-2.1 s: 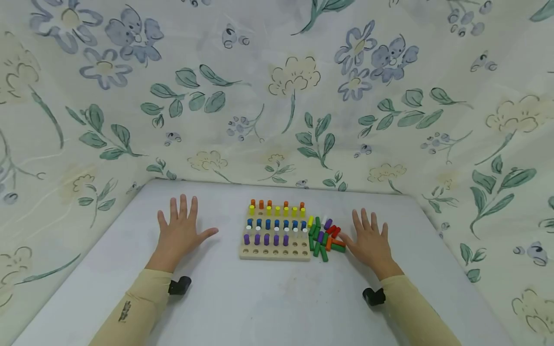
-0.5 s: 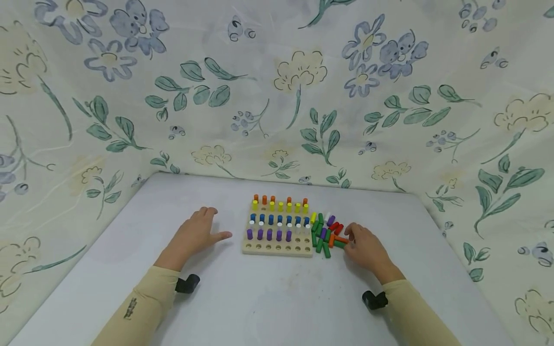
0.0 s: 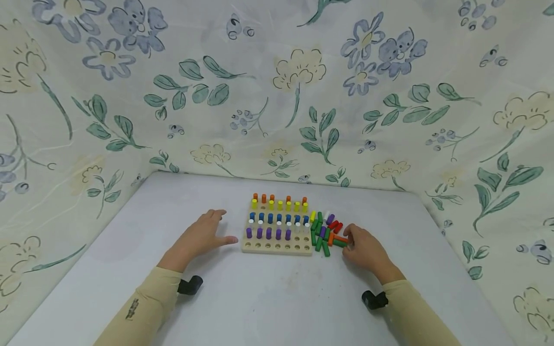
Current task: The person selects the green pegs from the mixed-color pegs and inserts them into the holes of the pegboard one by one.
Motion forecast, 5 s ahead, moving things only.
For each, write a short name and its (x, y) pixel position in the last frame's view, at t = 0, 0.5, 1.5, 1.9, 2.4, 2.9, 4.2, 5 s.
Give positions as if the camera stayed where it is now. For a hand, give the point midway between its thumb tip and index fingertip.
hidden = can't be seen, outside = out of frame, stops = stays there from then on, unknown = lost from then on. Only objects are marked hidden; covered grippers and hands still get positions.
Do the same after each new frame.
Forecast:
left hand: (219, 225) (226, 231) (232, 235) stops

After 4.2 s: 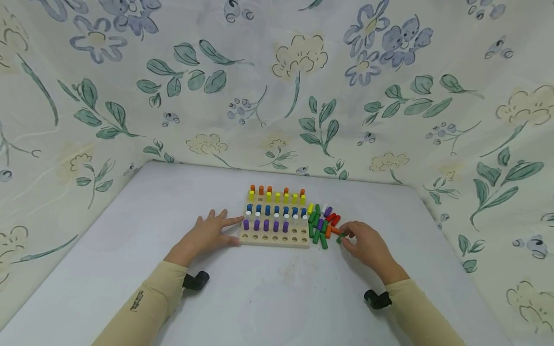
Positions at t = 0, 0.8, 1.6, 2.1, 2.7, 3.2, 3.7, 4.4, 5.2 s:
green wooden peg: (341, 237) (338, 235) (329, 233) (318, 233) (308, 234) (300, 234) (292, 234) (284, 234) (273, 234)
right hand: (326, 236) (323, 232) (314, 229) (305, 228) (295, 229) (286, 229) (278, 229) (269, 231) (258, 229)

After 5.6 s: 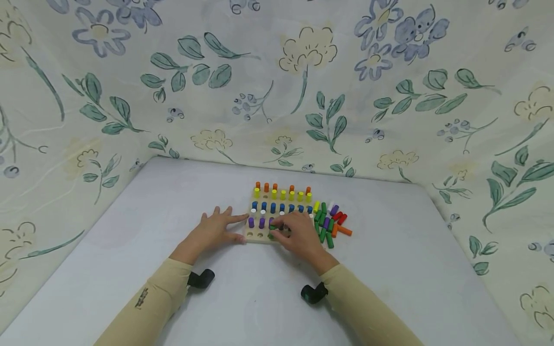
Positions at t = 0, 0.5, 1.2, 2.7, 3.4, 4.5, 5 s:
green wooden peg: (272, 232) (263, 231) (254, 231) stops
right hand: (257, 227) (249, 227) (239, 227) (236, 228) (239, 228) (249, 230) (255, 231)

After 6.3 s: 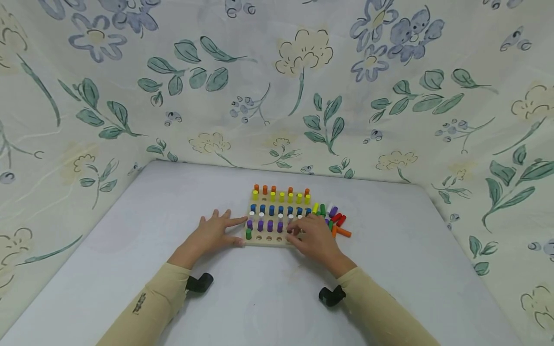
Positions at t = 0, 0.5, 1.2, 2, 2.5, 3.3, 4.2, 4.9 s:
right hand: (273, 234) (279, 233) (290, 233) (300, 234) (301, 235) (304, 234) stops

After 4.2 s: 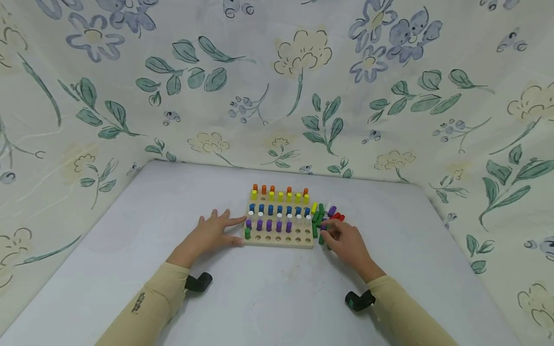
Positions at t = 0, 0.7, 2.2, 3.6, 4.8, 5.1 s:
green wooden peg: (321, 238) (321, 238) (321, 237) (310, 237) (298, 236) (296, 236)
right hand: (307, 228) (306, 230) (305, 234) (295, 232) (283, 232) (281, 232)

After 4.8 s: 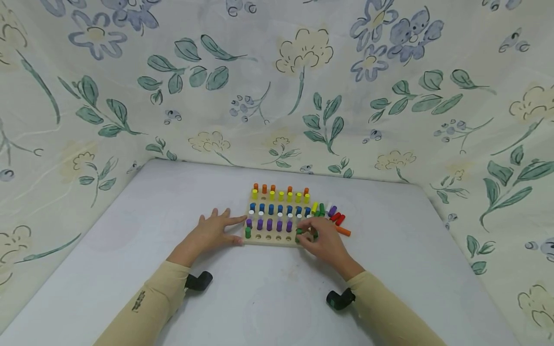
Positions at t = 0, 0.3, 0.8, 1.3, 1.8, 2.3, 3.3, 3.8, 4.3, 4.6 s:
green wooden peg: (299, 235) (296, 235) (290, 235) (283, 236) (279, 235) (272, 234) (260, 233) stops
right hand: (284, 231) (281, 231) (274, 232) (269, 231) (263, 230) (257, 230) (246, 229) stops

